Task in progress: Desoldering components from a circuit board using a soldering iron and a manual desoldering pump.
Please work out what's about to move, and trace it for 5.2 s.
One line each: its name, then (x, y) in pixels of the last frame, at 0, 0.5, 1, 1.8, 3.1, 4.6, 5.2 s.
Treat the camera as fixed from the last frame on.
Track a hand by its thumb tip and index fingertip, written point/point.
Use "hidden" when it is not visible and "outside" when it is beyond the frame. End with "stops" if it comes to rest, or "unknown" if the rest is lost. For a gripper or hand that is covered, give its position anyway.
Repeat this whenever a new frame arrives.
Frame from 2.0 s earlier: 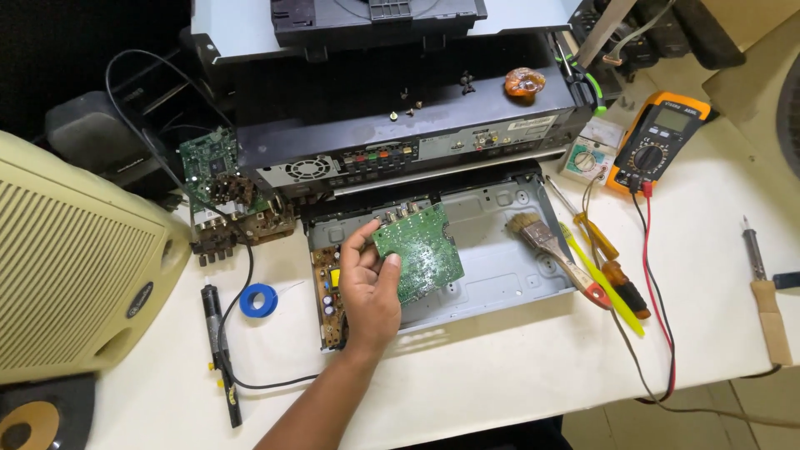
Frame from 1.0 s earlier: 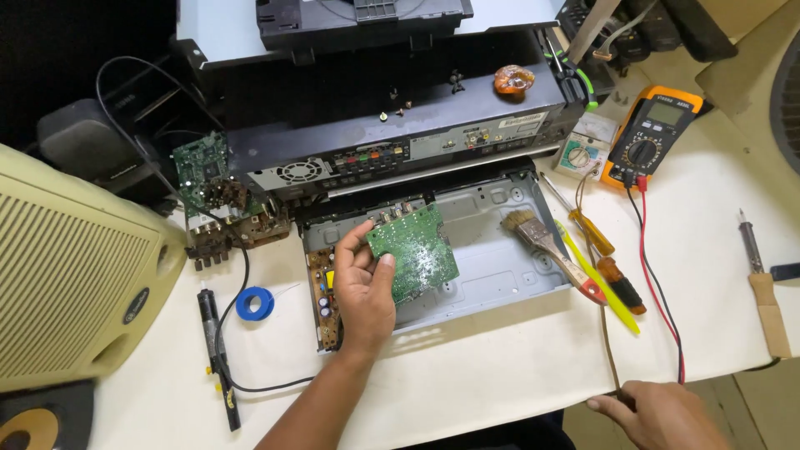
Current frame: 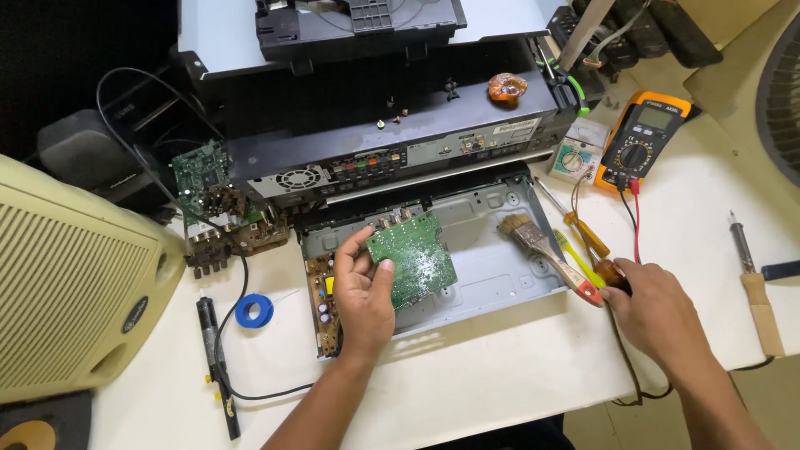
orange and black screwdriver: (610, 274) (692, 257) (618, 240) (603, 266) (587, 225) stops
amber-handled screwdriver: (581, 229) (581, 229) (581, 229) (582, 259) (567, 220) (565, 227) (561, 224)
neon yellow plastic stick tool: (581, 261) (581, 261) (581, 261) (570, 268) (566, 246) stops
right hand: (607, 291)/(613, 274) (680, 274)/(686, 264) (612, 251)/(615, 258) (601, 282)/(600, 268) (566, 237)/(576, 228) (569, 245)/(577, 217) (571, 241)/(575, 212)

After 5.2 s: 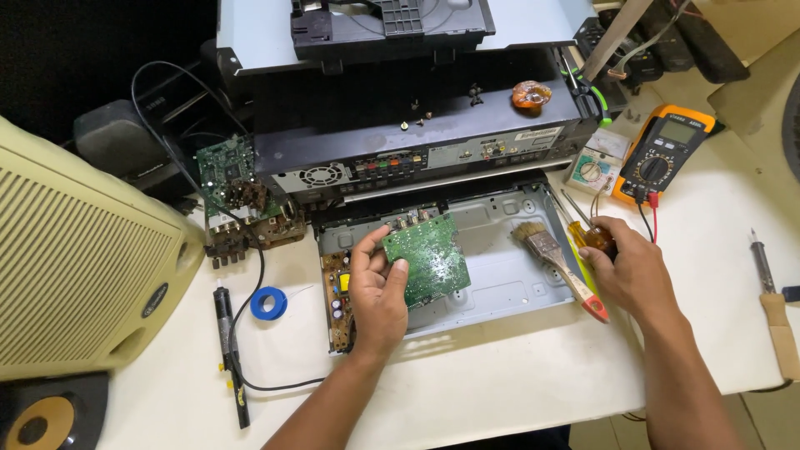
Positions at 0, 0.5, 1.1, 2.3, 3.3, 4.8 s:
green circuit board: (428, 260) (429, 261) (429, 270) (435, 265) (452, 278) (449, 279)
orange and black screwdriver: (600, 240) (603, 249) (587, 257) stops
left hand: (402, 261)/(389, 231) (402, 262)/(389, 231) (394, 256)/(389, 232) (411, 265)/(397, 227) (435, 274)/(413, 244) (359, 325)/(346, 305)
right hand: (588, 251)/(593, 223) (585, 249)/(597, 227) (599, 253)/(602, 243) (472, 273)/(469, 264) (482, 280)/(481, 268) outside

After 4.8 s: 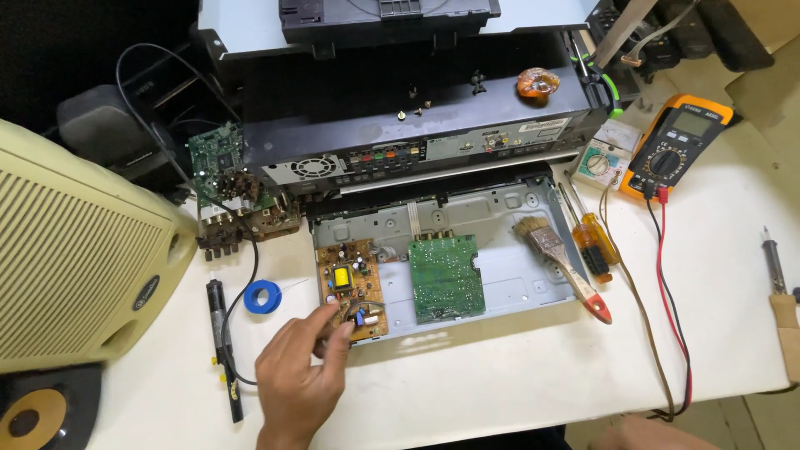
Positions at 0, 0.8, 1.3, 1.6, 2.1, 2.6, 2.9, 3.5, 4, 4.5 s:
wooden-handled soldering iron: (782, 304) hidden hidden (708, 299) (586, 296) (546, 228) (535, 228) (532, 237) stops
blue solder spool: (261, 296) (261, 296) (261, 296) (261, 296) (250, 290) (351, 271) (382, 270) (392, 270) hidden hidden
left hand: (349, 329)/(336, 308) (196, 367)/(180, 350) (202, 362)/(183, 346) (259, 332)/(241, 297) (261, 304)/(261, 277) (369, 260)/(369, 268) (399, 256)/(401, 256) (406, 254)/(408, 254) stops
right hand: outside (684, 352)/(693, 360) (739, 337)/(749, 350) (729, 351)/(736, 366) (617, 323)/(612, 296) (584, 214)/(566, 220) (573, 214)/(558, 220) (567, 223)/(553, 225) (555, 224)/(544, 225) (555, 226)/(544, 226)

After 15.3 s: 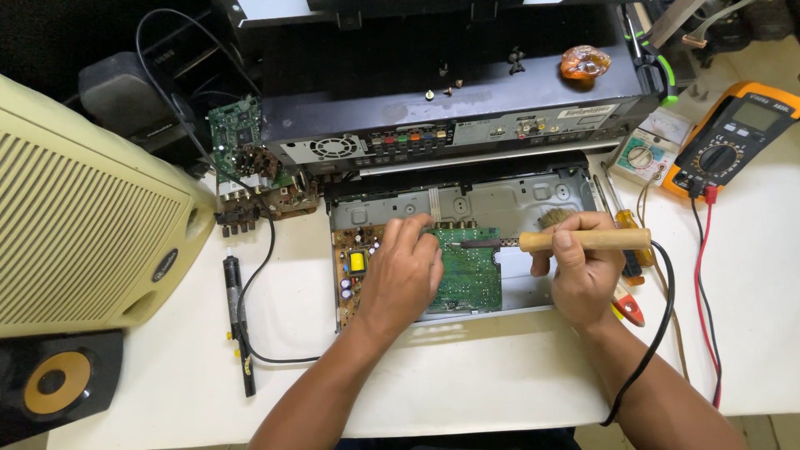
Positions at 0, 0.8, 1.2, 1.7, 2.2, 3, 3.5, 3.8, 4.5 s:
wooden-handled soldering iron: (542, 241) (541, 241) (541, 241) (542, 240) (549, 241) (548, 245) (550, 301) (527, 314) (545, 308)
blue solder spool: hidden hidden hidden hidden (424, 261) (390, 269) (438, 331) (459, 337) (463, 330)
left hand: (432, 249)/(436, 249) (431, 247)/(435, 248) (434, 247)/(436, 248) (436, 246)/(436, 248) (428, 246)/(429, 249) (421, 249)/(418, 252) (472, 317)/(464, 315) (495, 339)/(491, 332) (499, 332)/(497, 331)
right hand: (565, 231)/(558, 232) (563, 230)/(554, 231) (564, 230)/(555, 231) (564, 230)/(557, 232) (572, 231)/(565, 231) (575, 239)/(569, 235) (552, 348)/(552, 325) (513, 354)/(512, 342) (531, 344)/(533, 337)

